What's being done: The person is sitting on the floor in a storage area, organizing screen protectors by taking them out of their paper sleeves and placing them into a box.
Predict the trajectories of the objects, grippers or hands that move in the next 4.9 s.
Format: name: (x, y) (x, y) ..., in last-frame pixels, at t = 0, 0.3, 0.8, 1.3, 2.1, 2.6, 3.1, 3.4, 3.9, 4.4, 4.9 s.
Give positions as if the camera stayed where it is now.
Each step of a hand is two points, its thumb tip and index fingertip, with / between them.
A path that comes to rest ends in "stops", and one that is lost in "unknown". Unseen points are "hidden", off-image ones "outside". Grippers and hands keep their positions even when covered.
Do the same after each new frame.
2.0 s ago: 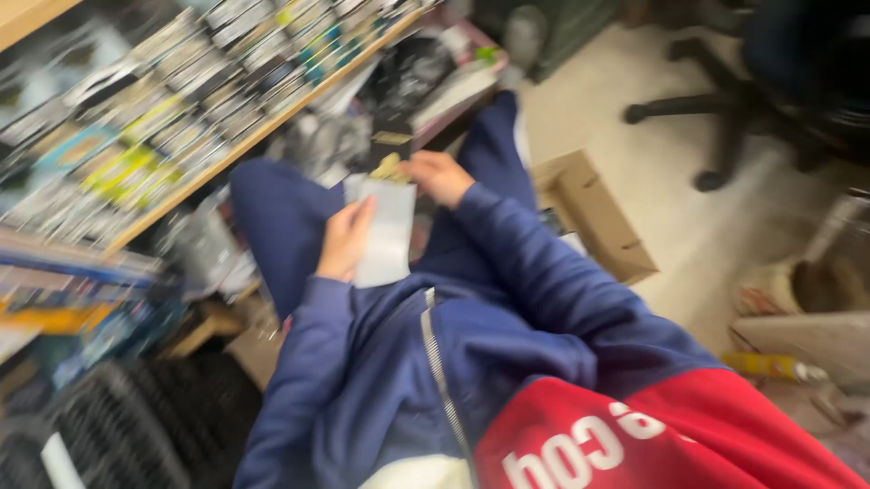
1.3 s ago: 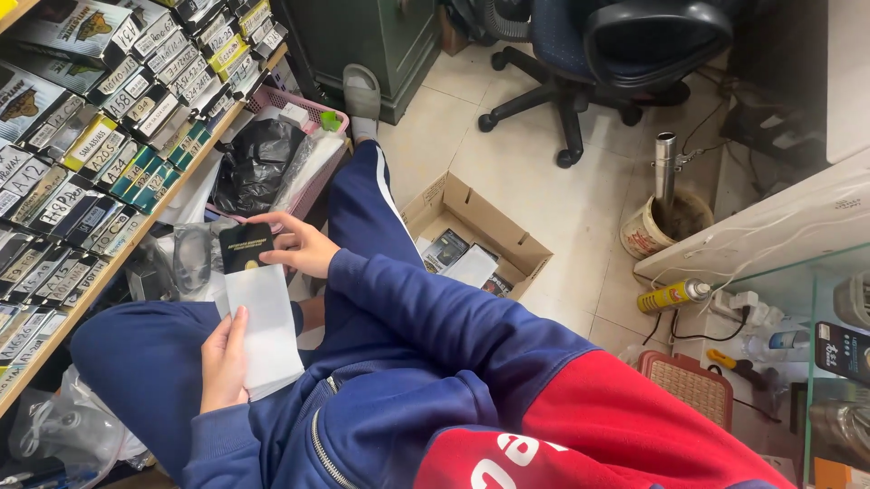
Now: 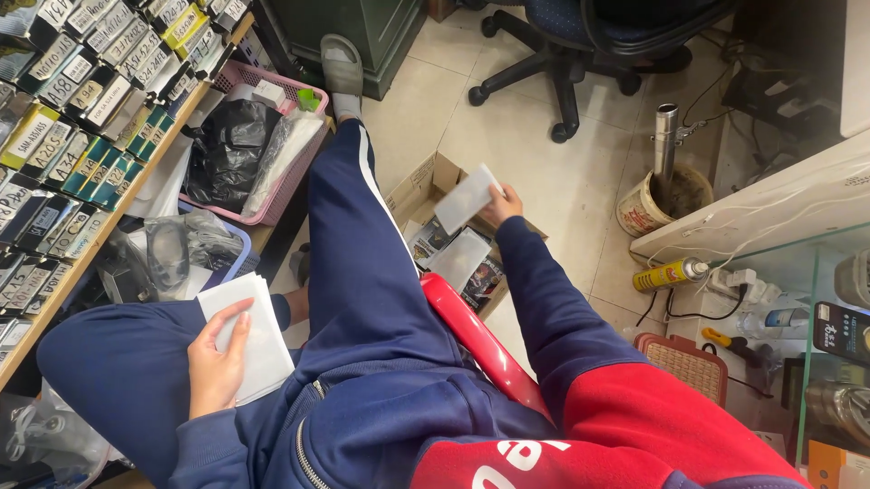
stack of white paper sleeves: (249, 338) (248, 336) (254, 332) (252, 335) (248, 344) (246, 347) (242, 347) (240, 347) (242, 353) (250, 355) (255, 355)
white paper sleeve: (466, 198) (475, 231) (488, 240) (459, 258) stops
left hand: (245, 316)/(253, 305) (245, 313)/(253, 302) (251, 307)/(255, 294) (247, 313)/(257, 301) (243, 319)/(250, 307) (237, 321)/(244, 305) (223, 321)/(227, 302) (227, 322)/(214, 300) (214, 320)/(227, 306) (226, 318)/(244, 315) (236, 318)/(251, 318)
right hand: (490, 185)/(490, 185) (498, 219)/(496, 220) (514, 228)/(509, 225) (485, 251)/(479, 242) (287, 201)/(274, 193) (245, 285)/(231, 281) (238, 288)/(243, 278) (238, 283)/(239, 272) (232, 267)/(223, 261) (229, 278)/(238, 282) (230, 271)/(242, 277)

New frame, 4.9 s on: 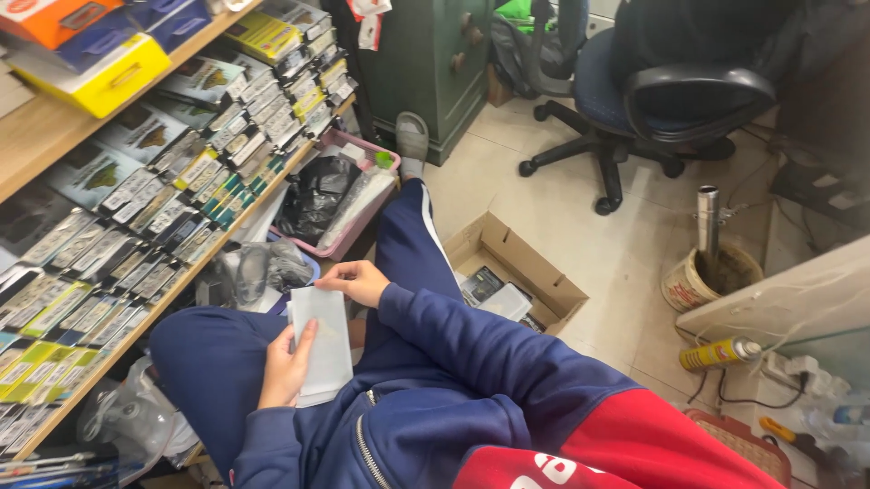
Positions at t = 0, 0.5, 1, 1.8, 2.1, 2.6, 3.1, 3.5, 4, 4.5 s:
white paper sleeve: (322, 341) (319, 339) (318, 340) (305, 345) stops
black and gold screen protector: hidden (322, 274) (332, 259) (315, 284) (303, 280) (309, 282) stops
left hand: (313, 322)/(322, 326) (313, 317)/(322, 330) (311, 315)/(319, 332) (298, 316)/(308, 338) (292, 315)/(302, 332) stops
right hand: (315, 283)/(322, 289) (326, 270)/(332, 278) (340, 246)/(349, 268) (329, 263)/(326, 232) (301, 313)/(283, 307) (302, 324)/(283, 310) (304, 337)/(284, 314) (316, 285)/(305, 255) (324, 268)/(328, 230) (327, 266)/(324, 236)

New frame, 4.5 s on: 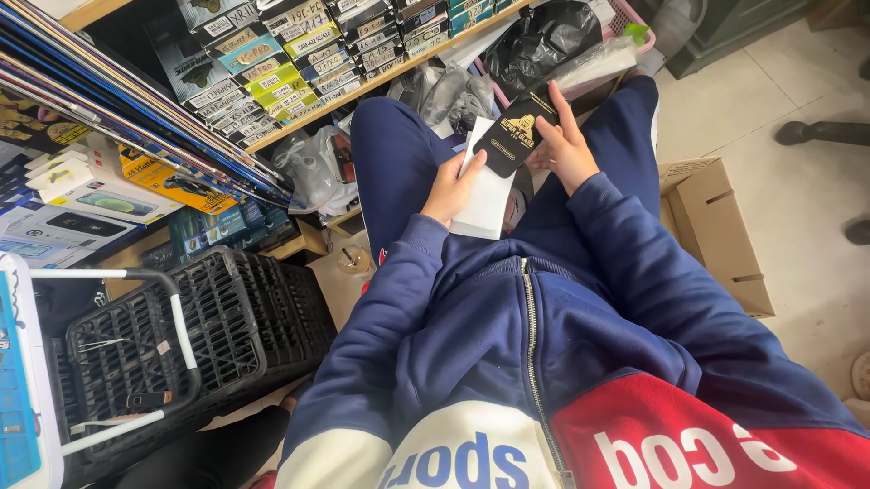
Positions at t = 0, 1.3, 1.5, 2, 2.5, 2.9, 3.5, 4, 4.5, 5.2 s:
black and gold screen protector: (518, 128) (496, 112) (513, 124) (515, 124) (519, 130) (523, 132) (523, 134) (519, 132) stops
left hand: (490, 150)/(490, 172) (466, 146)/(471, 164) (479, 148)/(481, 171) (483, 149)/(484, 168) (483, 154)/(482, 174) (495, 152)/(494, 175) (486, 161)/(488, 176) (491, 152)/(494, 167) (482, 151)/(489, 155) (477, 151)/(481, 160)
right hand: (539, 121)/(552, 87) (502, 157)/(485, 159) (541, 117)/(539, 91) (498, 166)/(482, 145) (496, 163)/(489, 131) (535, 117)/(550, 80) (521, 135)/(524, 102) (514, 130)/(522, 96) (532, 124)/(553, 82) (501, 168)/(482, 139)

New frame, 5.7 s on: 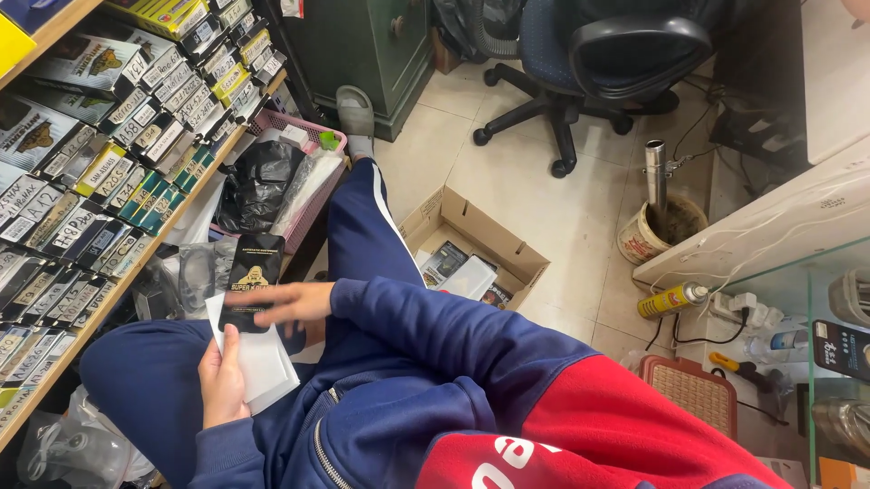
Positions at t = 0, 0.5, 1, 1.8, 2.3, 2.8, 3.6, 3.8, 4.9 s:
left hand: (229, 326)/(244, 320) (229, 327)/(245, 320) (230, 328)/(247, 326) (232, 328)/(249, 331) (227, 322)/(249, 332) (231, 319)/(252, 332) (235, 319)/(255, 335) (233, 323)/(254, 338) (234, 321)/(254, 331)
right hand: (256, 323)/(226, 299) (256, 298)/(233, 270) (265, 274)/(260, 231) (271, 278)/(255, 249) (261, 278)/(247, 271) (256, 330)/(226, 318) (261, 277)/(245, 249) (262, 284)/(247, 252) (269, 264)/(256, 237)

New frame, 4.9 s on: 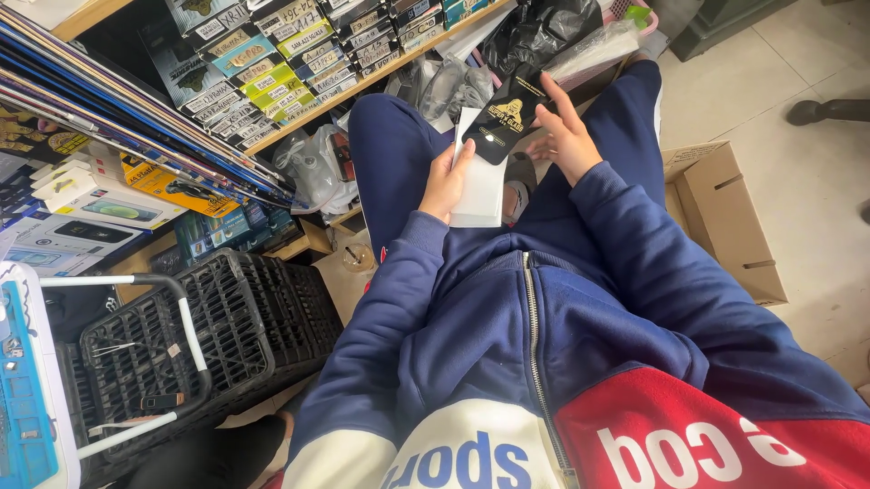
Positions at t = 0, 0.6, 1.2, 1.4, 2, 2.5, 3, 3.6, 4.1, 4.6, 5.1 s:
white paper sleeve: (480, 168) (478, 167) (482, 172) (486, 177) (486, 177) (488, 178) (494, 176) (496, 176) (496, 173) (499, 163) (690, 81)
black and gold screen protector: (507, 114) (502, 112) (513, 118) (523, 125) (520, 125) (529, 119) (570, 87) (536, 103) (524, 108) hidden hidden
left hand: (470, 142)/(475, 162) (469, 140)/(477, 157) (475, 145)/(483, 158) (484, 149)/(494, 159) (484, 143)/(487, 167) (486, 147)/(489, 167) (489, 152)/(499, 160) (493, 145)/(498, 155) (495, 146)/(500, 153) (488, 143)/(496, 152) (494, 162)/(501, 153)
right hand: (540, 108)/(544, 75) (531, 114)/(521, 98) (505, 144)/(486, 127) (552, 106)/(558, 71) (534, 112)/(537, 81) (532, 113)/(531, 123) (584, 88)/(589, 116) (545, 99)/(537, 111) (539, 110)/(543, 84) (523, 126)/(521, 112) (753, 69)/(751, 78)

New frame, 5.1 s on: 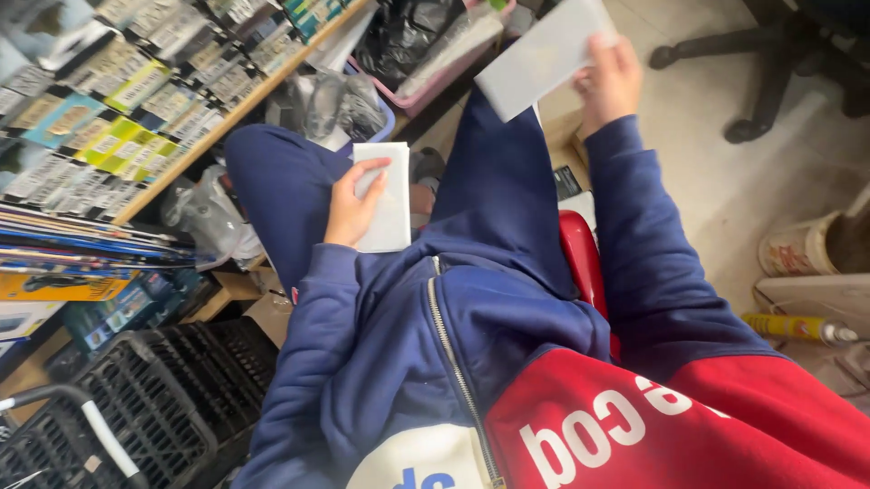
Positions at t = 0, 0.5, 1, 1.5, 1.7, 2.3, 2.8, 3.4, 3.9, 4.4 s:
white paper sleeve: (544, 57) (590, 202) (581, 211) hidden hidden hidden hidden hidden hidden hidden
black and gold screen protector: hidden hidden hidden hidden hidden hidden hidden hidden (404, 114) (432, 80)
left hand: (383, 174)/(389, 163) (392, 176)/(400, 165) (385, 175)/(397, 163) (376, 172)/(383, 160) (386, 173)/(383, 155) (376, 166)/(376, 159) (387, 173)/(389, 176) (389, 176)/(391, 187) (385, 170)/(389, 183) (370, 166)/(380, 165)
right hand: (594, 36)/(595, 45) (622, 189)/(625, 187) (602, 185)/(607, 178) (417, 110)/(407, 107) (398, 149)/(394, 132) (410, 120)/(401, 128) (391, 147)/(400, 150) (397, 144)/(401, 146) (413, 115)/(420, 131) (451, 79)/(456, 104)

